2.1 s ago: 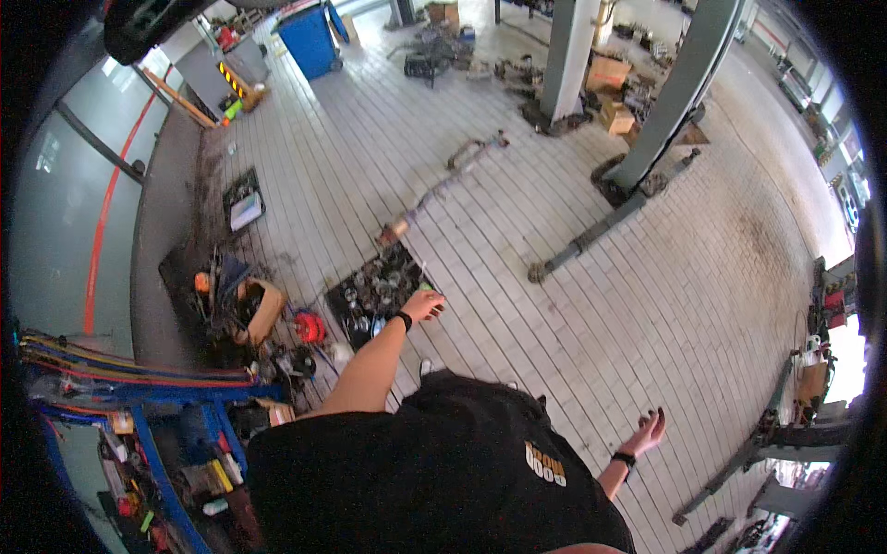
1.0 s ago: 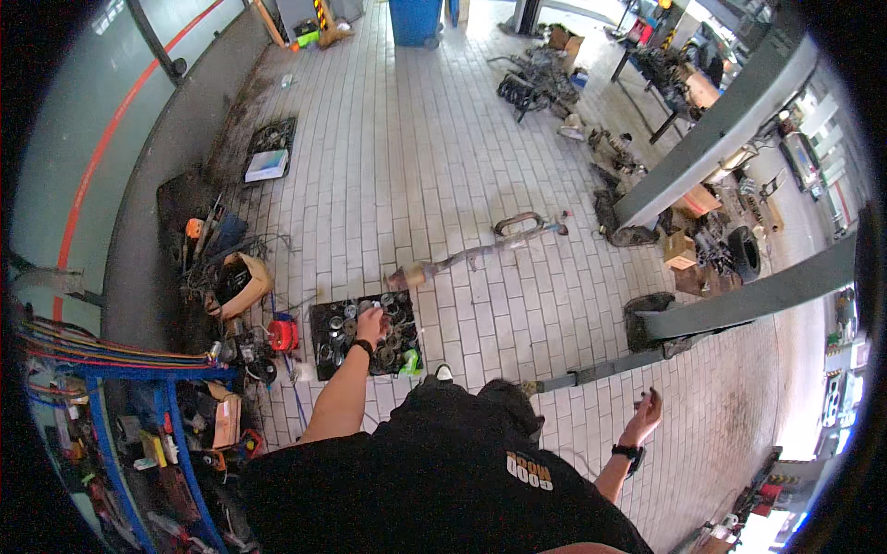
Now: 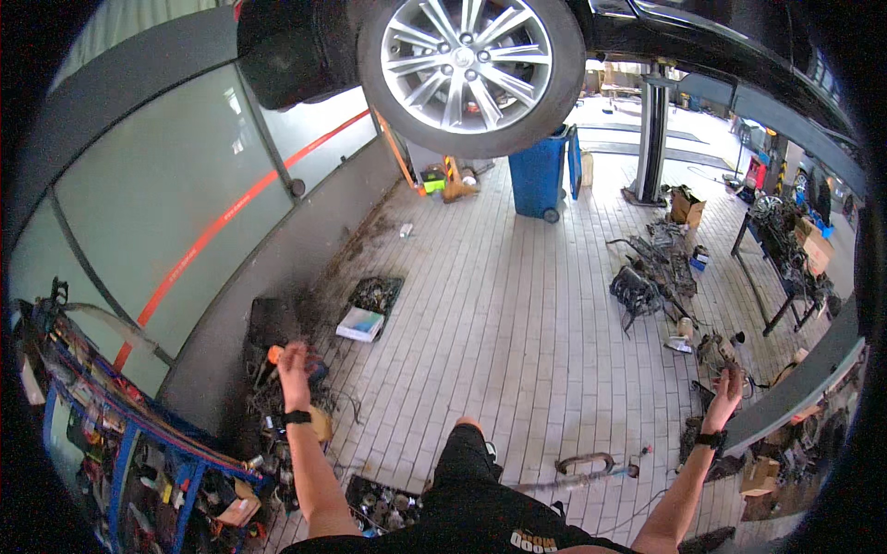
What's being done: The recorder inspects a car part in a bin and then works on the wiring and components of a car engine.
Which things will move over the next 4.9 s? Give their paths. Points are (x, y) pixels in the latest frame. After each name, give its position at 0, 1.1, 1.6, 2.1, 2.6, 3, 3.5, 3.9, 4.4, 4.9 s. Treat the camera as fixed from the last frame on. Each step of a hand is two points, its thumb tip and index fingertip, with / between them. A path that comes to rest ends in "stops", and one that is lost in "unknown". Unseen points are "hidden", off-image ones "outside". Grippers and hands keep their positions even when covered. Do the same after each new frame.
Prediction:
silver alloy car wheel with tire: (464, 58) (450, 59) (451, 57) (456, 56) (461, 55) (466, 56) (539, 102) stops
left hand: (299, 349)/(304, 346) (423, 162)/(417, 151) (423, 164)/(413, 153) (426, 164)/(413, 151) (426, 161)/(412, 149) (423, 164)/(409, 151) (436, 178)/(444, 172) (465, 199)/(465, 194) (519, 315)/(515, 319) (566, 347)/(570, 350)
right hand: (727, 372)/(730, 363) (556, 136)/(572, 130) (562, 133)/(572, 127) (561, 135)/(574, 127) (558, 138)/(574, 131) (559, 141)/(575, 134) (547, 190)/(560, 173) (570, 279)/(581, 273) (509, 434)/(517, 441) (391, 491)/(393, 496)

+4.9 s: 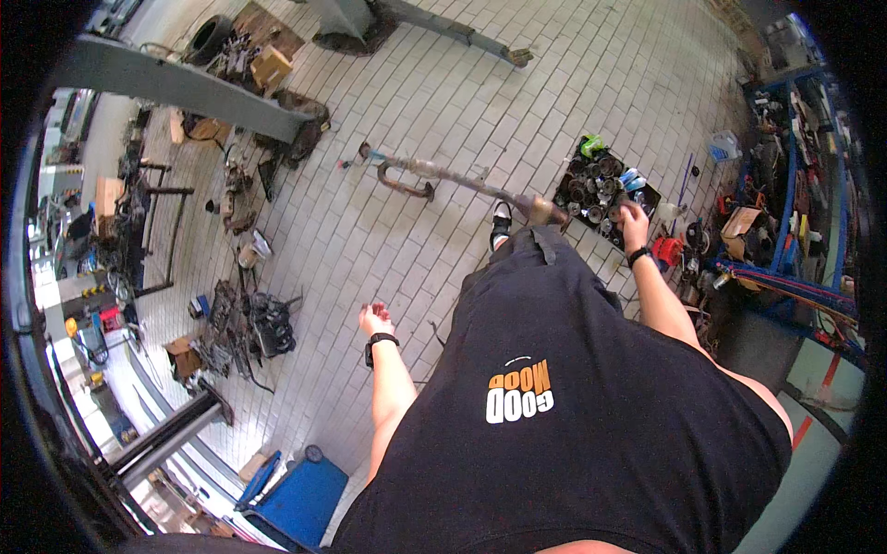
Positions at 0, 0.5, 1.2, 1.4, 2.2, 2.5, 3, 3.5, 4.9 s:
left hand: (367, 305)/(366, 301) (370, 241)/(369, 239) (517, 44)/(512, 51) outside outside outside outside outside outside
right hand: (623, 208)/(621, 202) (634, 201)/(632, 199) (665, 137)/(665, 137) (711, 121)/(709, 122) outside outside outside outside outside

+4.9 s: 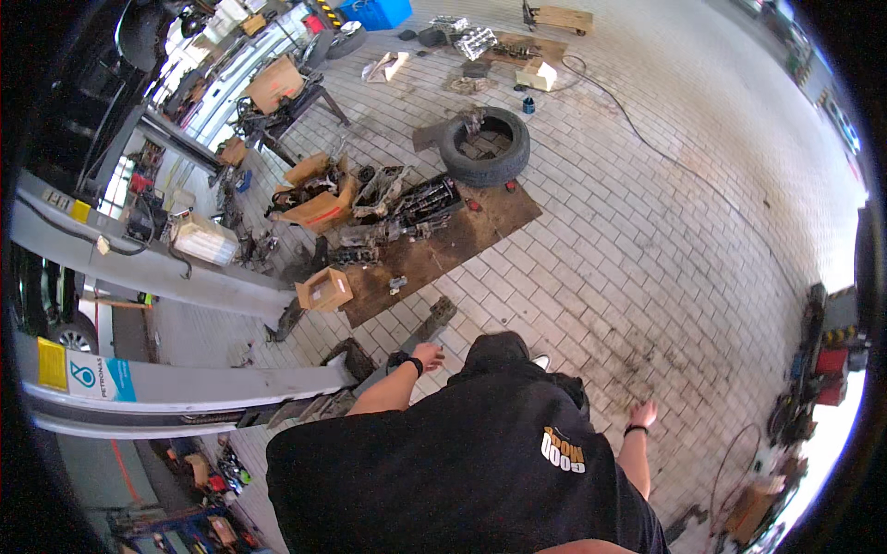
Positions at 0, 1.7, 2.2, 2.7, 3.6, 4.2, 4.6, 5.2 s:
left hand: (444, 346)/(445, 348) (591, 88)/(591, 93) (605, 28)/(605, 31) (607, 23)/(607, 27) outside outside outside outside
right hand: (647, 405)/(646, 403) (707, 84)/(706, 86) (714, 139)/(715, 144) (700, 53)/(699, 55) (677, 26)/(677, 27) outside outside outside

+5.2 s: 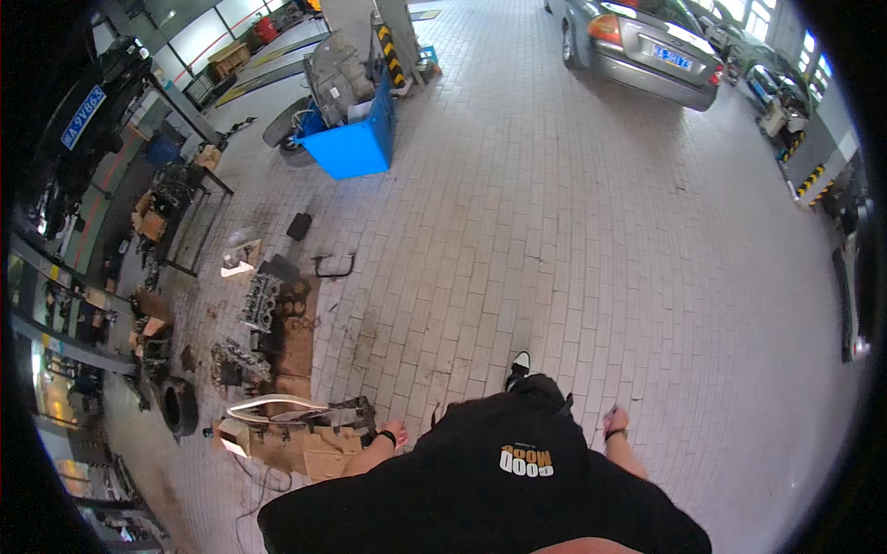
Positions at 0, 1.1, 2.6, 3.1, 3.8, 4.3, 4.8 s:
ribbed dark gray splash shield: hidden hidden (303, 61) (303, 61) (303, 61) (319, 55) (321, 56)
left hand: (401, 420)/(406, 422) (390, 186)/(392, 189) (342, 94)/(341, 96) (339, 90)/(338, 93) (332, 85)/(330, 88) (321, 66)/(317, 73) (319, 65)/(314, 69)
right hand: (616, 406)/(613, 410) (591, 219)/(589, 224) (439, 17)/(439, 19) (338, 24)/(334, 23) (337, 33)/(333, 33) (349, 32)/(343, 32) (347, 32)/(342, 32)

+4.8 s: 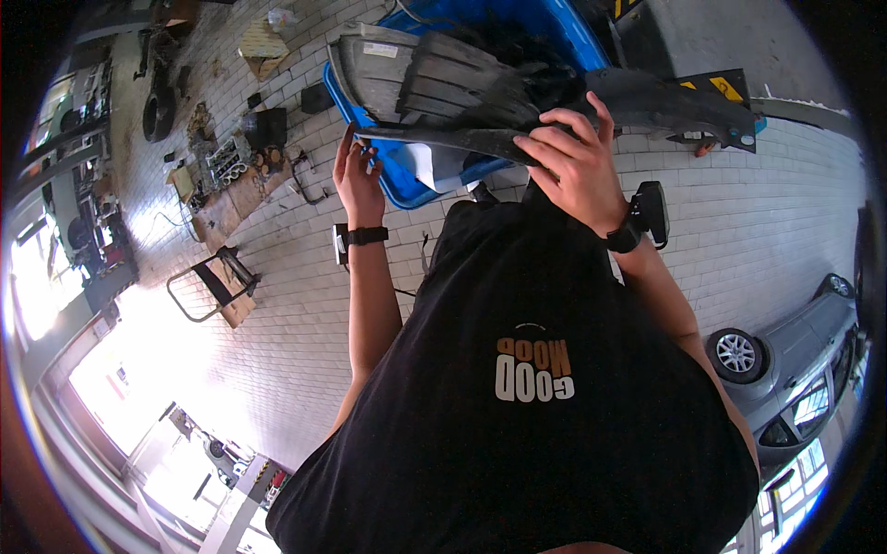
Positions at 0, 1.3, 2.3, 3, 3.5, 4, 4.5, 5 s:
gray molded splash shield: (450, 141) (460, 92) (453, 104) (466, 91) (492, 134) (459, 106) stops
ribbed dark gray splash shield: (430, 80) (396, 39) (442, 58) (454, 39) (459, 55) hidden hidden hidden
long black plastic trim panel: (644, 104) (640, 114) (654, 108) (660, 114) (643, 119) stops
left hand: (358, 147)/(354, 128) (379, 97)/(359, 73) (382, 98)/(355, 75) (400, 72)/(362, 52) (391, 88)/(366, 63) (435, 144)/(431, 134) (538, 126)/(537, 139) unknown
right hand: (535, 165)/(526, 145) (681, 102)/(693, 82) (732, 146)/(751, 142) (752, 152)/(758, 149) (727, 219)/(750, 217) (665, 321)/(683, 326) (663, 358)/(676, 364) (584, 453)/(585, 458)

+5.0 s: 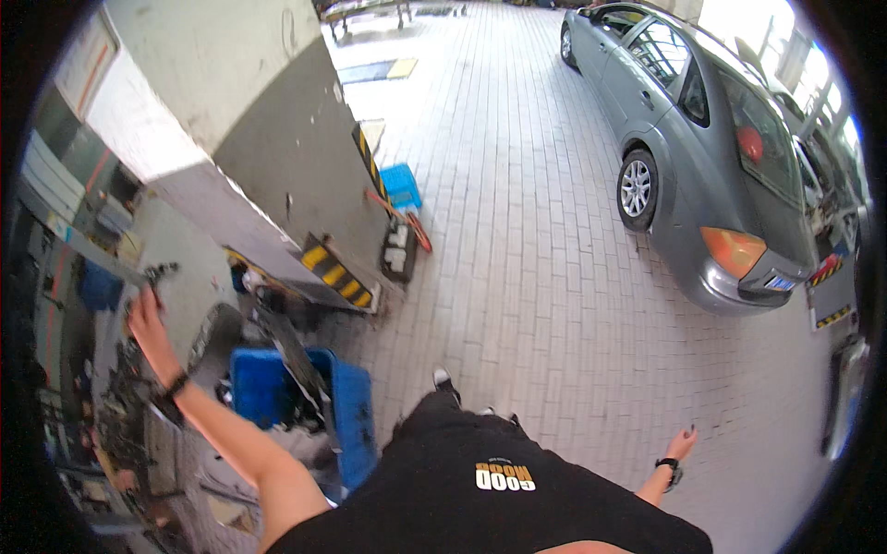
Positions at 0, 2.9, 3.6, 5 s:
left hand: (144, 294)/(155, 302) outside (436, 101)/(439, 104) (433, 44)/(434, 47)
right hand: (684, 431)/(695, 425) (592, 159)/(595, 164) (520, 57)/(521, 57) (489, 21)/(488, 23)

